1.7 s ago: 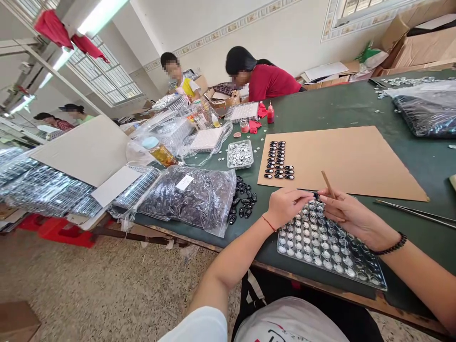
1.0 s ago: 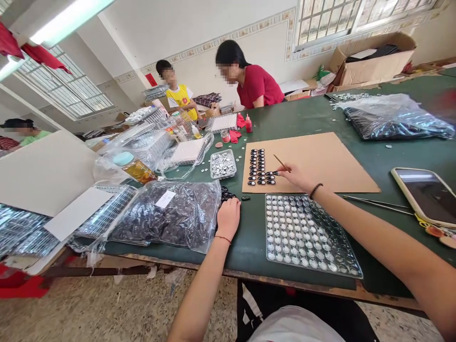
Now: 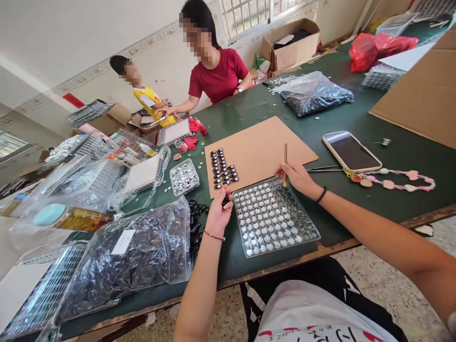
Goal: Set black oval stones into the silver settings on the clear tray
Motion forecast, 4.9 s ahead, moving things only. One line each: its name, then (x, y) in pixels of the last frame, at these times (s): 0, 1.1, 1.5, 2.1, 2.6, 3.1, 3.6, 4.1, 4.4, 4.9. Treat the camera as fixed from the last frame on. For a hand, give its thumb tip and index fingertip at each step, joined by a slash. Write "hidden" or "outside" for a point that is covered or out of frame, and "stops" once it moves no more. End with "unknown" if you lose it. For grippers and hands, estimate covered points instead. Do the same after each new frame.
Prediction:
wooden pick-up stick: (286, 161) (284, 170) (279, 167) (280, 173) (281, 176) (279, 184) (276, 177) (270, 189) (270, 192) (282, 182)
black oval piece: (226, 200) (241, 209) (238, 209) (245, 201) (249, 201) (244, 199) hidden hidden hidden (246, 196)
left hand: (226, 192)/(227, 188) (243, 203)/(244, 198) (242, 202)/(242, 196) (243, 198)/(245, 200) (247, 199)/(250, 197) (252, 199)/(252, 194) (222, 185)/(220, 181) (251, 195)/(253, 190) (252, 196)/(254, 197) (252, 193)/(252, 194)
right hand: (280, 165)/(276, 176) (275, 178)/(275, 187) (269, 170)/(267, 181) (271, 177)/(268, 188) (272, 179)/(266, 189) (266, 189)/(261, 192) (278, 174)/(270, 179) (261, 194)/(257, 194) (260, 196)/(257, 196) (268, 186)/(265, 188)

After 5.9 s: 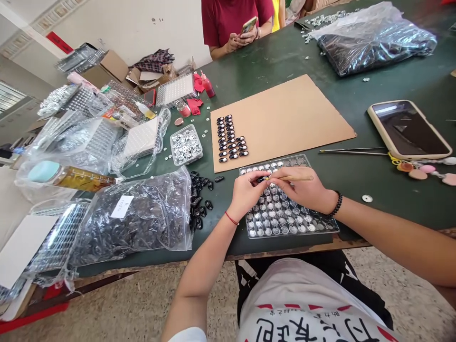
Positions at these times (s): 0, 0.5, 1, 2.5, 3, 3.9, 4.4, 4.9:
wooden pick-up stick: (291, 178) (274, 161) (238, 123) (283, 159) (316, 151) (316, 156) (311, 158) (314, 155)
black oval piece: (261, 179) (261, 182) (237, 135) stops
black oval piece: hidden hidden hidden (253, 180) (275, 183) (249, 178) (253, 181) hidden
left hand: (272, 181)/(271, 176) (274, 183)/(272, 173) (241, 173)/(243, 166) (266, 176)/(264, 175) (288, 179)/(285, 176) (263, 170)/(266, 171) (270, 176)/(271, 171) (198, 155)/(206, 155)
right hand: (274, 180)/(272, 181) (267, 178)/(265, 172) (239, 133)/(240, 134) (279, 165)/(276, 170) (300, 156)/(290, 164) (292, 161)/(286, 169) (292, 163)/(283, 167) unknown

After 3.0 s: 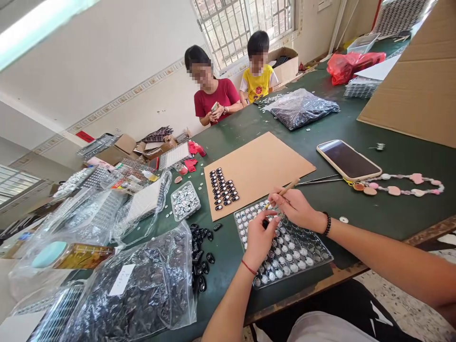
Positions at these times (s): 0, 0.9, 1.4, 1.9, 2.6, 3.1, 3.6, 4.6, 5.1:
wooden pick-up stick: (284, 191) (286, 195) (282, 197) (283, 194) (285, 190) (277, 207) (275, 210) (275, 219) (274, 195)
black oval piece: (266, 222) (242, 222) (246, 224) hidden hidden (253, 221) (254, 220) (253, 222) (257, 224)
left hand: (274, 216)/(273, 214) (251, 213)/(255, 212) (258, 216)/(260, 212) (198, 209)/(205, 207) (249, 215)/(251, 216) (262, 223)/(259, 216) (263, 223)/(261, 215) (261, 221)/(260, 215) (268, 226)/(268, 221)

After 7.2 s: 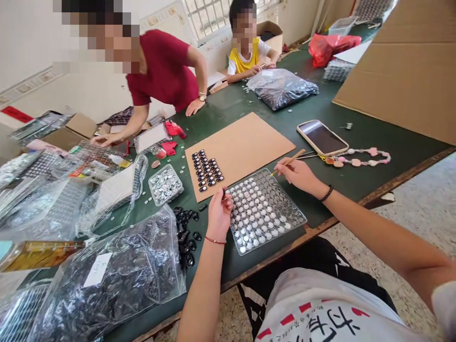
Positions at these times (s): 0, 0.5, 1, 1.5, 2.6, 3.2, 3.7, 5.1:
wooden pick-up stick: hidden hidden (276, 183) (274, 166) (252, 189) (255, 187) (265, 177) (268, 163)
black oval piece: (224, 193) (227, 192) (242, 205) (269, 206) (233, 199) (230, 200) (231, 200) hidden
left hand: (225, 190)/(227, 188) (228, 189)/(228, 189) (254, 199)/(255, 200) (278, 204)/(277, 202) (240, 194)/(242, 198) (239, 192)/(241, 197) (240, 191)/(241, 187) (202, 185)/(204, 189)

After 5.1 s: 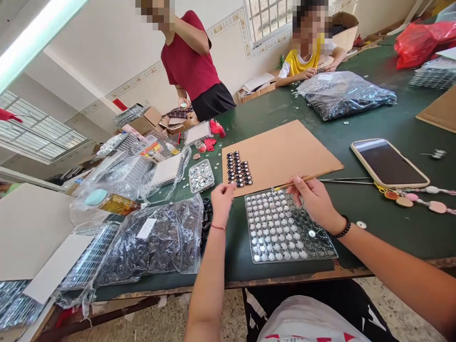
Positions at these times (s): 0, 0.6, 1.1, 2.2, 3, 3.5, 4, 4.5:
wooden pick-up stick: (303, 179) (288, 204) (289, 205) (281, 184) (279, 184) (281, 181) (282, 179) (279, 182)
black oval piece: hidden (264, 206) (268, 205) (258, 202) (269, 196) (271, 193) stops
left hand: (231, 184)/(232, 187) (274, 210)/(275, 203) (276, 210)/(276, 204) (265, 201)/(268, 200) (233, 202)/(229, 195) (223, 204)/(224, 207) (216, 200)/(215, 200) (210, 205)/(211, 203)
right hand: (296, 179)/(287, 185) (278, 206)/(273, 207) (277, 207)/(275, 210) (277, 192)/(282, 203) (273, 196)/(271, 195) stops

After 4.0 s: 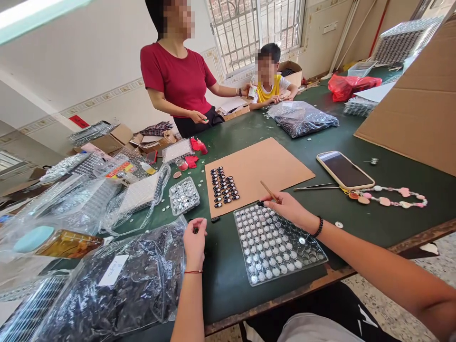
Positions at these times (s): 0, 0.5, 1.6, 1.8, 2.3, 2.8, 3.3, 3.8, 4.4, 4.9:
wooden pick-up stick: (269, 191) (267, 194) (227, 166) (226, 170) (244, 163) (297, 207) (316, 220) (299, 208) (280, 195) (283, 193)
black oval piece: (261, 203) (259, 205) (230, 176) stops
handful of black oval pieces: (196, 230) (200, 235) (193, 238) (188, 240) (196, 238) (224, 219) (245, 218) (260, 225) (251, 221) (256, 221)
left hand: (205, 221)/(204, 221) (198, 227)/(199, 225) (198, 223)/(199, 225) (193, 224)/(194, 223) (194, 222)/(195, 224) (225, 205)/(224, 207) (251, 211)/(247, 215) (269, 224)/(268, 220) (263, 219)/(263, 218) (255, 215)/(255, 223)
right hand: (265, 203)/(262, 201) (263, 205)/(260, 204) (231, 175)/(230, 174) (231, 175)/(231, 177) (244, 170)/(244, 177) (289, 215)/(291, 224) (309, 226)/(315, 238) (277, 215)/(278, 220) (270, 200)/(267, 209) (278, 190)/(272, 201)

